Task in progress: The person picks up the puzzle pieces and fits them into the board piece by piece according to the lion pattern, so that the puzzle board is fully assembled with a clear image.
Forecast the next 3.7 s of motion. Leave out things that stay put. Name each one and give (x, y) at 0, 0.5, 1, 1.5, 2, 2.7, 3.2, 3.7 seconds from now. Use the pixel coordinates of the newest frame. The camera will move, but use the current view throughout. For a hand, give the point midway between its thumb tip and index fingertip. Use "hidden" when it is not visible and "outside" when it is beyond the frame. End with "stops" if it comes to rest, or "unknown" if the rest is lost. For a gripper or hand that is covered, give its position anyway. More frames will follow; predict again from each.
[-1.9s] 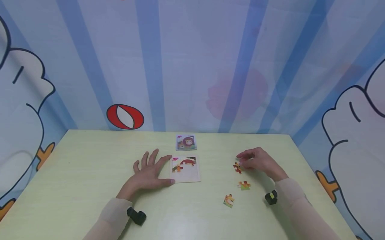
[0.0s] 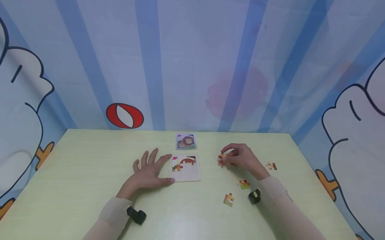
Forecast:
red mane and face puzzle piece: (222, 159) (211, 160) (199, 162) (192, 164) (187, 166) stops
right hand: (219, 153) (208, 153) (198, 155) (191, 157) (186, 159) stops

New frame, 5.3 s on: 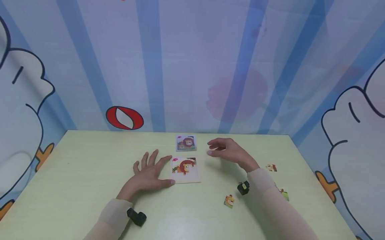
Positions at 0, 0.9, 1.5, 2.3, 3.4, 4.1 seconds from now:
right hand: (206, 146) (231, 148) (245, 152) (259, 160) (264, 165) (258, 160)

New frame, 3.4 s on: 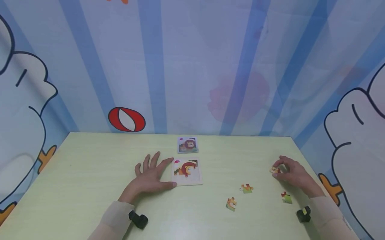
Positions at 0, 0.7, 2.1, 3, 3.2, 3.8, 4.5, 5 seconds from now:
yellow lion face puzzle piece: (274, 170) (270, 165) (227, 160) (205, 163) (201, 165) (195, 170) stops
right hand: (267, 167) (260, 162) (224, 156) (205, 158) (202, 160) (196, 164) stops

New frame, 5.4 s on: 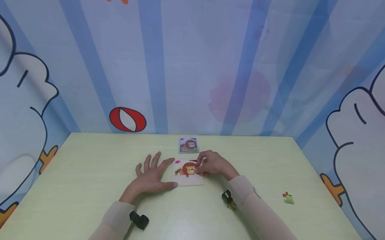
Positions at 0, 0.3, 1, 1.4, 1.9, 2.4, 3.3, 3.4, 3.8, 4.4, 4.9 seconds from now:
orange lion cub puzzle piece: (232, 205) (232, 205) (232, 205) (232, 205) (232, 205) (232, 203) (228, 194) (225, 191) (215, 183) (198, 174) (191, 172)
right hand: (196, 165) (198, 162) (222, 164) (226, 171) (230, 184) (229, 196) (224, 186) (222, 184) (212, 176) (195, 165) (190, 164)

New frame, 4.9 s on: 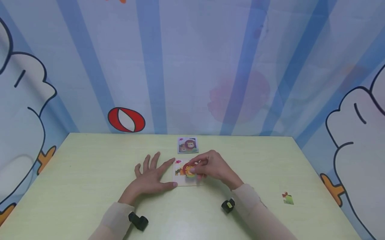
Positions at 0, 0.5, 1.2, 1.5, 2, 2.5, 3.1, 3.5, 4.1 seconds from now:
orange lion cub puzzle piece: (190, 172) (186, 172) (180, 176) stops
right hand: (189, 164) (185, 165) (180, 170) (180, 171) (180, 171) (180, 170) (185, 166) (196, 165) (215, 164)

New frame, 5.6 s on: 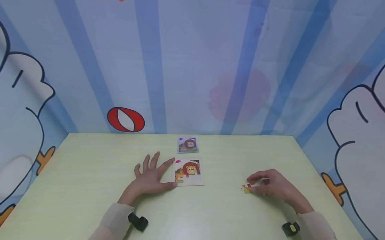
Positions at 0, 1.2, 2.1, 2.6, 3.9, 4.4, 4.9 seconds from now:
orange and green puzzle piece: (247, 188) (247, 188) (235, 178) (226, 176) (205, 175) (198, 175) (193, 174)
right hand: (244, 180) (246, 183) (234, 172) (224, 170) (205, 168) (200, 168) (195, 168)

